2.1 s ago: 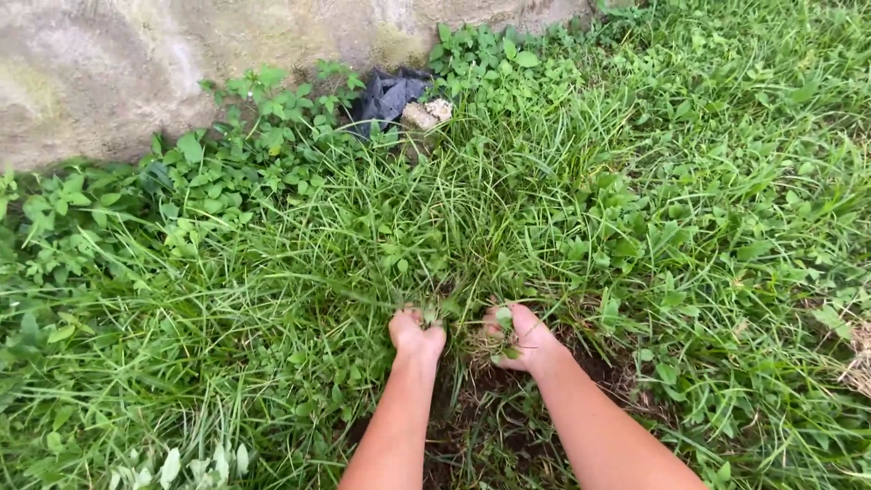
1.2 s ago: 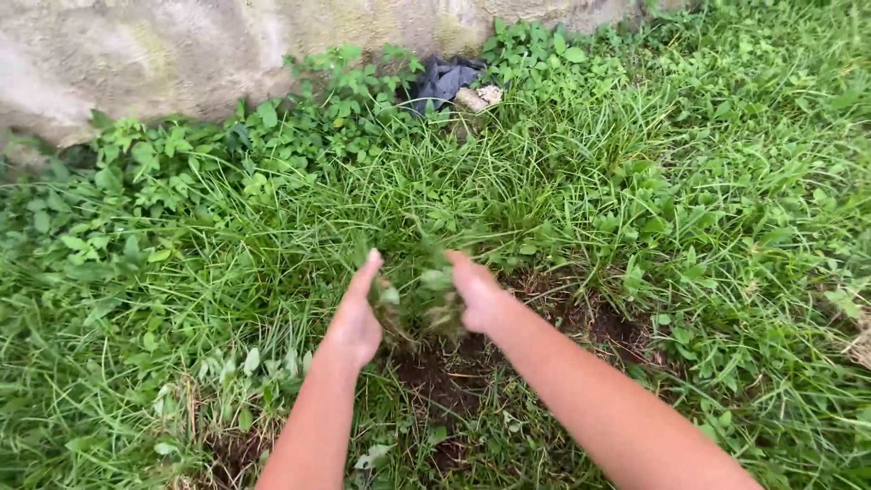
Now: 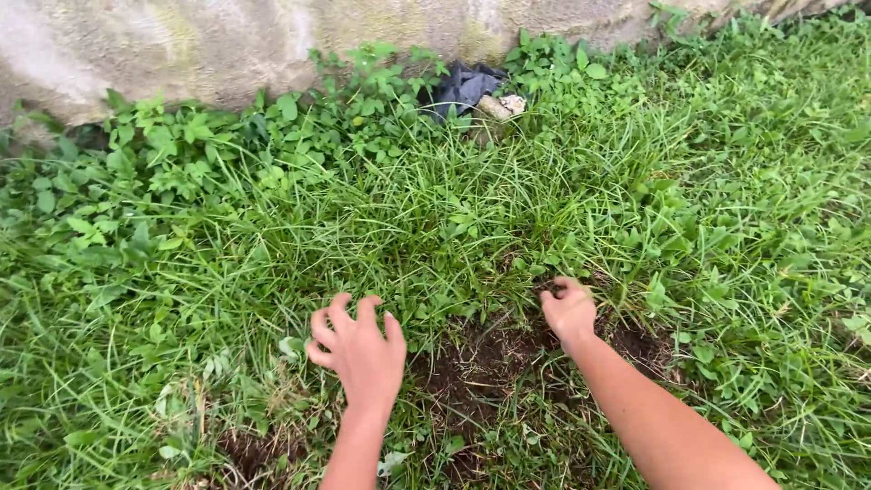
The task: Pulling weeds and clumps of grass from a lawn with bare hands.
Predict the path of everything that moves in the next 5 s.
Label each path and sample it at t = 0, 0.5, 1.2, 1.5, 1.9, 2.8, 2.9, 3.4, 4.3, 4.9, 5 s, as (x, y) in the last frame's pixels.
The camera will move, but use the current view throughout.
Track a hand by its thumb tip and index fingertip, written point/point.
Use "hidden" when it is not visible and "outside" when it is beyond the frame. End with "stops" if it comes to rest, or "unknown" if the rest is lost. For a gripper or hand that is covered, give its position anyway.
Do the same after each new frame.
small bunch of grass and weeds: hidden (523, 276) (511, 300) (518, 286) (518, 272) (558, 303) (560, 307) (541, 309) (370, 321) hidden hidden
small tuft of weeds: hidden hidden hidden hidden hidden (470, 290) (470, 290) (481, 290) (350, 319) hidden hidden
left hand: (387, 321)/(375, 306) (456, 317)/(459, 305) (462, 326)/(465, 318) (479, 336)/(481, 326) (470, 332)/(475, 323) (477, 313)/(461, 297) (480, 309)/(465, 290) (478, 295)/(477, 289) (356, 316)/(338, 320) (372, 304)/(368, 285) (408, 301)/(408, 285)
right hand: (543, 293)/(551, 282) (526, 272)/(518, 281) (502, 316)/(504, 322) (505, 300)/(513, 269) (519, 268)/(510, 277) (545, 268)/(556, 282) (545, 274)/(555, 288) (528, 284)/(532, 297) (378, 298)/(370, 307) (480, 299)/(470, 292) (498, 291)/(496, 287)

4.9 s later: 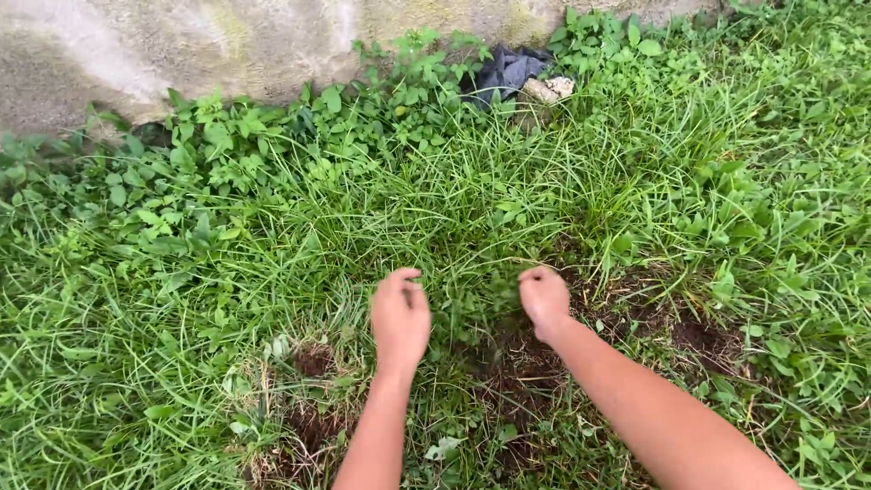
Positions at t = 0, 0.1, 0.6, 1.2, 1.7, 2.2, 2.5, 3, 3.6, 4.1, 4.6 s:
small tuft of grass with roots: hidden (541, 272) (497, 259) (531, 275) (552, 303) (541, 293) (541, 301) (529, 305) (327, 364) hidden hidden
thin tuft of grass: hidden hidden hidden hidden (464, 251) (477, 256) (451, 268) (417, 325) (245, 379) hidden hidden
left hand: (414, 292)/(410, 273) (450, 289)/(450, 273) (466, 292)/(466, 283) (466, 290)/(459, 276) (487, 276)/(467, 245) (482, 263)/(491, 269) (437, 259)/(450, 263) (390, 301)/(406, 314) (300, 311)/(267, 324) (439, 290)/(449, 279) (463, 327)/(468, 313)
right hand: (523, 287)/(511, 280) (541, 279)/(539, 275) (494, 259)/(492, 258) (547, 257)/(549, 264) (540, 272)/(558, 286) (543, 264)/(548, 278) (547, 272)/(550, 286) (530, 270)/(537, 285) (314, 338)/(327, 334) (550, 289)/(541, 281) (496, 293)/(500, 290)

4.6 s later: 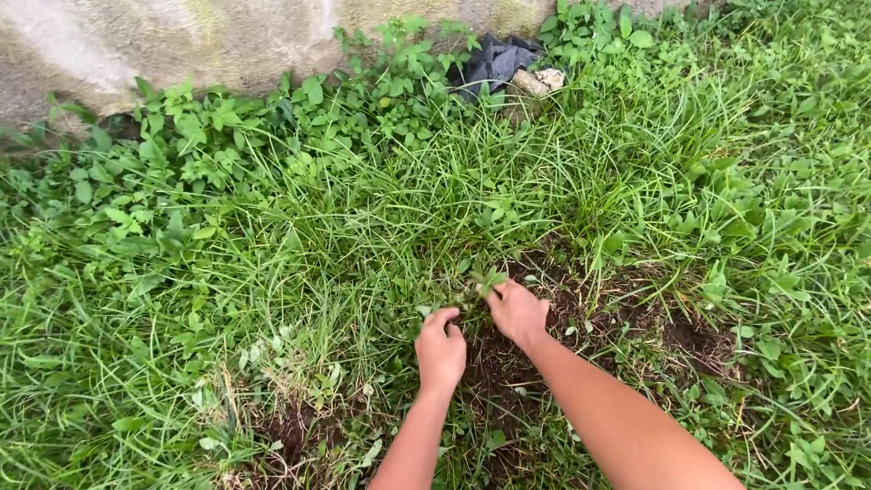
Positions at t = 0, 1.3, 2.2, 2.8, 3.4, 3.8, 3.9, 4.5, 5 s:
bunch of long grass blades: hidden (499, 220) (425, 234) (423, 228) (431, 224) (450, 191) (435, 195) (482, 244) (520, 230)
left hand: (451, 325)/(456, 311) (501, 226)/(504, 229) (447, 235)/(415, 240) (419, 238)/(433, 244) (440, 229)/(438, 239) (455, 202)/(439, 202) (441, 207)/(434, 210) (475, 243)/(480, 247) (522, 245)/(516, 245)
right hand: (483, 291)/(487, 288) (542, 253)/(538, 252) (546, 257)/(535, 258) (542, 252)/(535, 252) (536, 250)/(550, 255) (540, 253)/(532, 251) (540, 252)/(533, 251) (533, 259)/(537, 266) (569, 276)/(571, 277)

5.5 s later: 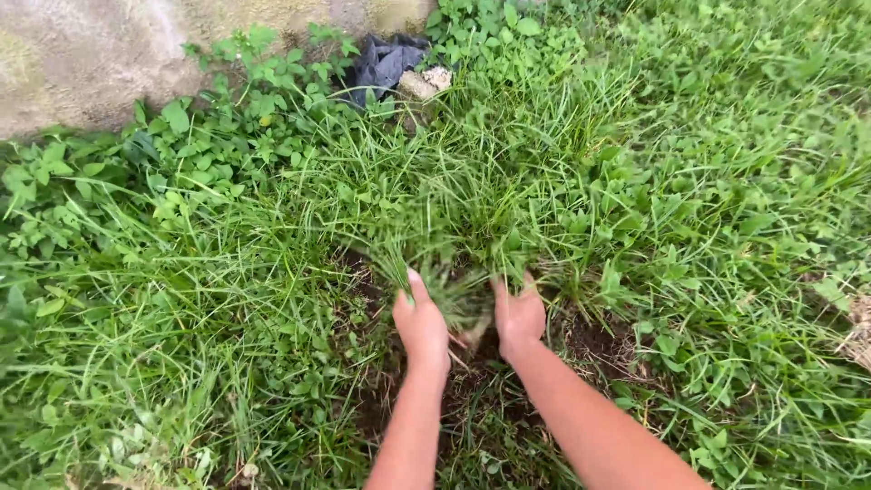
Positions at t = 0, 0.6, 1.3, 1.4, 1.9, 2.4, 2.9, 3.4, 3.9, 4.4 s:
bunch of long grass blades: (414, 279) (426, 323) (474, 343) (464, 346) (423, 343) (447, 320) (406, 284) (406, 283) (398, 289) (388, 291)
broad-leaved weed sprig: (510, 261) (518, 328) (567, 282) (563, 276) (534, 313) (472, 310) (426, 274) (423, 274) (416, 278) hidden
few long grass blades: hidden hidden hidden hidden hidden hidden (510, 219) (503, 210) (508, 222) (462, 276)
left hand: (413, 275)/(427, 284) (420, 319)/(412, 330) (495, 347)/(458, 354) (486, 350)/(465, 350) (451, 348)/(406, 354) (468, 352)/(456, 328) (425, 291)/(417, 285) (422, 289)/(415, 285) (416, 293)/(394, 296) (399, 296)/(395, 298)
right hand: (497, 282)/(526, 273) (528, 342)/(520, 364) (547, 294)/(565, 288) (547, 287)/(562, 289) (528, 328)/(523, 351) (467, 332)/(445, 343) (483, 261)/(509, 228) (490, 223)/(486, 233) (501, 228)/(491, 233) (460, 278)/(452, 282)

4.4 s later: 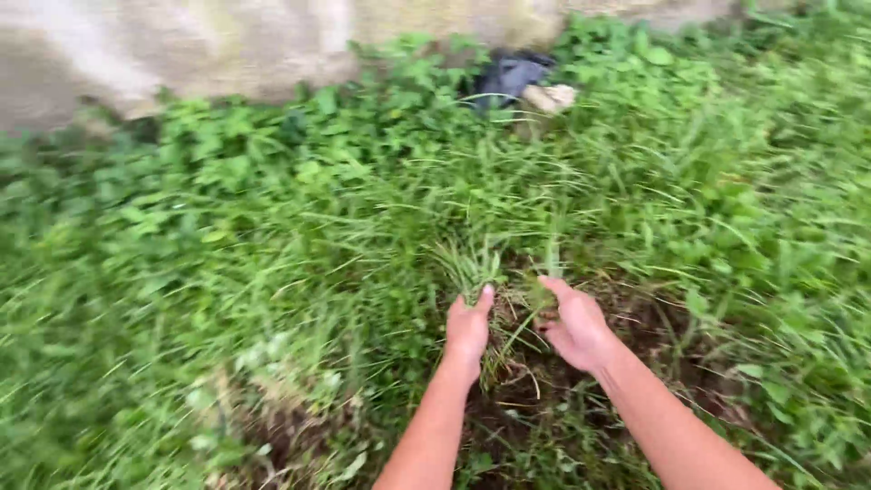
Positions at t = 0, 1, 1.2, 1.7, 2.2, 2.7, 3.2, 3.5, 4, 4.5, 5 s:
grass tuft with brown roots: hidden hidden hidden (640, 413) (650, 426) (623, 426) (630, 472) (562, 423) (587, 436) (564, 440) (550, 440)
handful of grass and leaves: hidden hidden hidden hidden hidden hidden (771, 366) (744, 352) (724, 399) (632, 354) (654, 411)
left hand: (486, 289)/(476, 291) (287, 323)/(246, 319) (439, 346)/(422, 326) outside/(708, 459) (623, 393)/(644, 416) (594, 386)/(611, 402) (625, 414)/(630, 430) (555, 365)/(558, 383) (572, 357)/(578, 387) (548, 386)/(560, 391) (538, 378)/(552, 381)
right hand: (546, 281)/(536, 284) (365, 350)/(362, 328) (543, 339)/(549, 342) (759, 451)/(739, 436) (786, 454)/(766, 439) (792, 432)/(776, 414) (725, 382)/(780, 363) (749, 354)/(737, 348) (723, 390)/(704, 399) (619, 352)/(622, 357) (645, 394)/(638, 425)

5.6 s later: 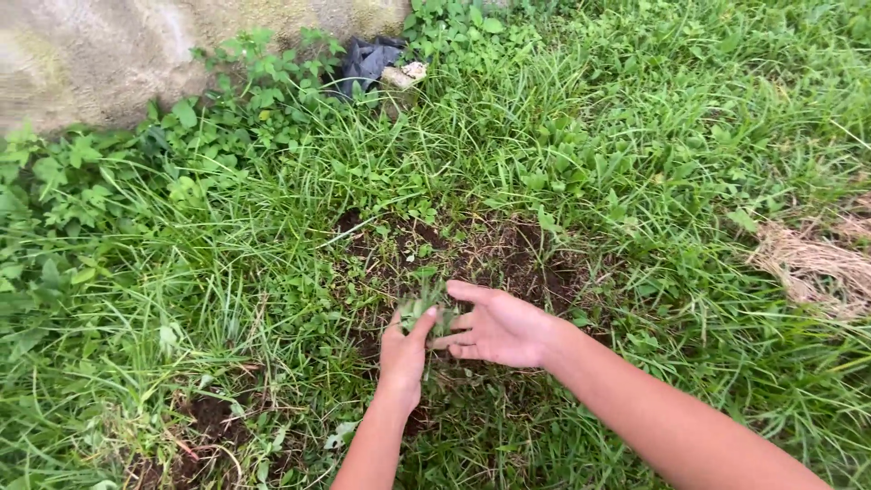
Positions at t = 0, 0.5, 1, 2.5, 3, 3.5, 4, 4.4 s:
grass tuft with brown roots: (419, 324) (233, 324) hidden hidden hidden hidden hidden hidden
handful of grass and leaves: (433, 310) (244, 315) hidden hidden hidden hidden hidden hidden
grass clump with soil-covered roots: hidden hidden hidden (631, 240) (601, 216) (594, 223) (582, 215) (573, 215)
tuft of green grass: hidden hidden hidden (535, 212) (557, 179) (543, 225) (500, 188) (484, 202)
left hand: (434, 312)/(431, 304) (265, 332)/(218, 322) (429, 297)/(414, 273) (538, 225)/(534, 212) (563, 190)/(563, 192) (538, 232)/(548, 244) (516, 199)/(490, 188) (486, 199)/(492, 207)
right hand: (449, 286)/(433, 299) (429, 313)/(408, 321) (479, 288)/(460, 287) (658, 232)/(663, 238) (621, 197)/(608, 212) (612, 204)/(600, 220) (597, 206)/(581, 221) (588, 215)/(573, 229)

